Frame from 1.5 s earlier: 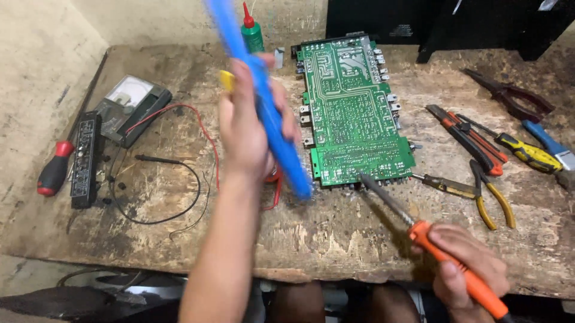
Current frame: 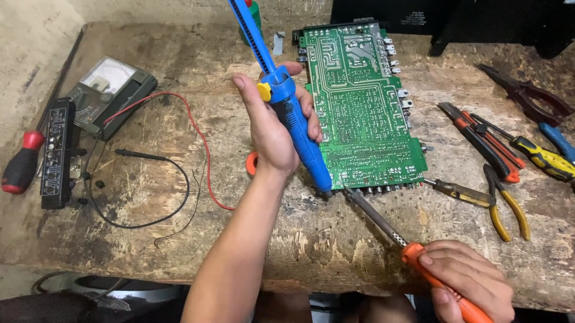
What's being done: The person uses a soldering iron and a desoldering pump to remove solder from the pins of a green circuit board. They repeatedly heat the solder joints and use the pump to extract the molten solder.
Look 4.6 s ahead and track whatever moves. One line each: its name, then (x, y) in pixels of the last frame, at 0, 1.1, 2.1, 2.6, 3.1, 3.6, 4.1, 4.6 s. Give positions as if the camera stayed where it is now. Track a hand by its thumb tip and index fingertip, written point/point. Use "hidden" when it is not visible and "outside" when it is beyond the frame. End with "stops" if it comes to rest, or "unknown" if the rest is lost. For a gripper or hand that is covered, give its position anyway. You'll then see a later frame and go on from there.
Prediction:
blue desoldering pump with yellow cap: (280, 90) (273, 90) (287, 99) (391, 189) (349, 172) (281, 146) (264, 74) (277, 78)
soldering iron with orange handle: (416, 256) (420, 243) (419, 243) (529, 203) (399, 280) (477, 188) (442, 223) (437, 217)
left hand: (237, 84)/(304, 72) (230, 84)/(296, 68) (269, 102)/(294, 88) (400, 249)/(392, 219) (389, 313)/outside (276, 160)/(311, 144) (237, 72)/(275, 53) (247, 74)/(286, 56)
right hand: (438, 287)/(425, 266) (446, 271)/(435, 247) (449, 270)/(432, 248) outside/(565, 206) outside/(404, 310) (518, 216)/(492, 185) (473, 239)/(460, 220) (463, 228)/(453, 210)

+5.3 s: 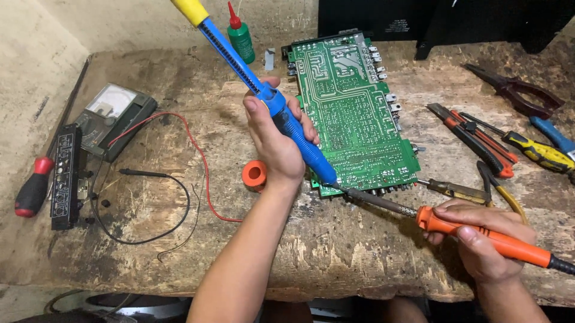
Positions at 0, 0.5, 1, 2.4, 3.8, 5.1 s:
blue desoldering pump with yellow cap: (272, 102) (231, 98) outside (242, 104) (242, 109) (455, 229)
soldering iron with orange handle: (432, 220) (486, 198) (529, 256) (439, 201) (429, 197) (525, 251)
left hand: (247, 102)/(280, 84) (192, 100)/(248, 76) outside (210, 108)/(258, 85) (209, 112)/(258, 96) (448, 251)/(445, 207)
right hand: (458, 229)/(447, 211) (523, 218)/(502, 197) outside/(556, 270) (479, 204)/(449, 194) (465, 196)/(439, 189) (515, 318)/(531, 273)

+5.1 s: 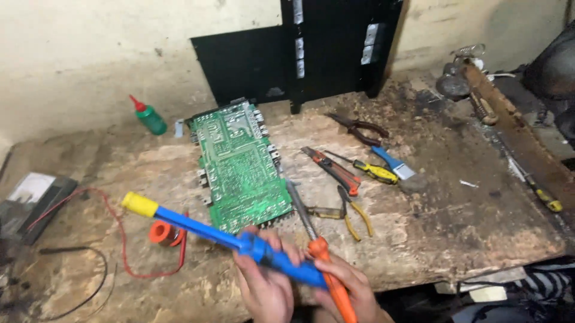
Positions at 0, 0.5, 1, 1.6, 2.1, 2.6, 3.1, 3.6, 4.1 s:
blue desoldering pump with yellow cap: (252, 248) (281, 301) outside (122, 185) (127, 198) (133, 198) (136, 201) (118, 206) (236, 240)
soldering iron with orange handle: (319, 250) (370, 237) (332, 227) (294, 236) (275, 268) (273, 267) (274, 269) (320, 261) (298, 252)
right hand: (316, 299)/(319, 265) (399, 281)/(378, 260) (359, 250)/(346, 224) (309, 249)/(304, 235) (286, 291)/(282, 273) (284, 291)/(280, 274) (285, 292)/(283, 274) (336, 269)/(323, 259) (296, 277)/(298, 260)

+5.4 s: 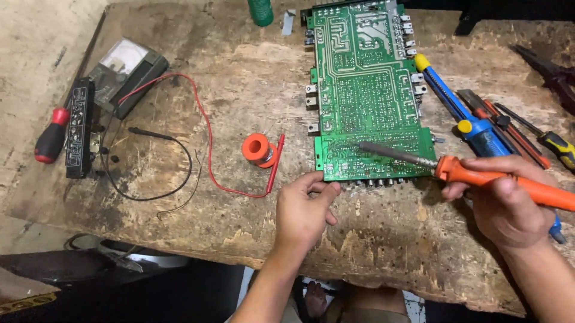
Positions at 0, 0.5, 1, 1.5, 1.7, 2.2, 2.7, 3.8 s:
soldering iron with orange handle: (453, 170) (452, 190) (451, 187) (456, 184) (455, 202) (403, 254) (396, 255) (534, 154)
left hand: (336, 185)/(323, 171) (337, 190)/(322, 172) (338, 190)/(324, 174) (324, 180)/(328, 183) (324, 180)/(329, 185) (323, 181)/(327, 190) (321, 180)/(327, 188) (334, 191)/(334, 186)
right hand: (496, 186)/(467, 164) (497, 200)/(470, 180) (493, 192)/(465, 177) (520, 202)/(475, 179) (492, 237)/(476, 206) (411, 294)/(408, 268) (402, 292)/(397, 267) (499, 197)/(515, 171)

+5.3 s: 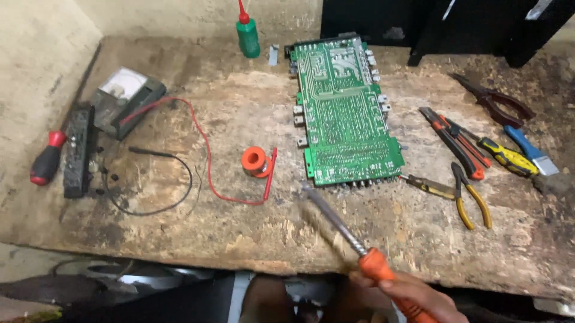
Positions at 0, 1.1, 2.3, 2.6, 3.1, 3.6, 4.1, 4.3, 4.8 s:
blue desoldering pump with yellow cap: hidden (247, 93) (251, 102) (258, 100) (258, 102) (262, 101) stops
soldering iron with orange handle: (374, 264) (426, 163) (417, 162) (412, 163) stops
left hand: (366, 319)/(360, 293) (227, 93)/(262, 69) (227, 100)/(264, 77) (227, 100)/(264, 78) (234, 99)/(271, 79) (234, 99)/(270, 79) (234, 99)/(272, 79) stops
right hand: (403, 322)/(382, 287) (457, 156)/(438, 156) (440, 150)/(426, 151) (434, 151)/(418, 153) (429, 152)/(416, 152) (430, 150)/(416, 151) (428, 152)/(416, 152) stops

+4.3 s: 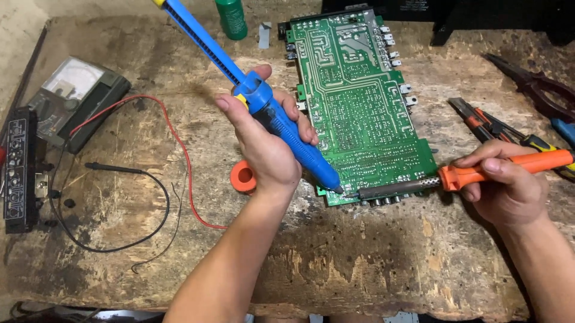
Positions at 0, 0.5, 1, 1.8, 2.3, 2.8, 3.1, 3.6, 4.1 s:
blue desoldering pump with yellow cap: (254, 94) (258, 96) (261, 100) (220, 111) (322, 271) outside (205, 112) (229, 116) (247, 124)
soldering iron with orange handle: (454, 178) (454, 178) (453, 180) (495, 172) outside (528, 261) (424, 309) (414, 307) (416, 311)
left hand: (218, 104)/(272, 70) (219, 103)/(274, 71) (225, 106)/(280, 72) (180, 132)/(248, 83) outside outside (154, 149)/(241, 85) (196, 137)/(246, 82) (214, 146)/(260, 93)
right hand: (485, 165)/(464, 163) (483, 169)/(464, 165) (483, 169)/(465, 165) (534, 162)/(512, 158) outside (570, 320)/(525, 281) outside/(440, 317) outside/(426, 313) outside/(426, 315)

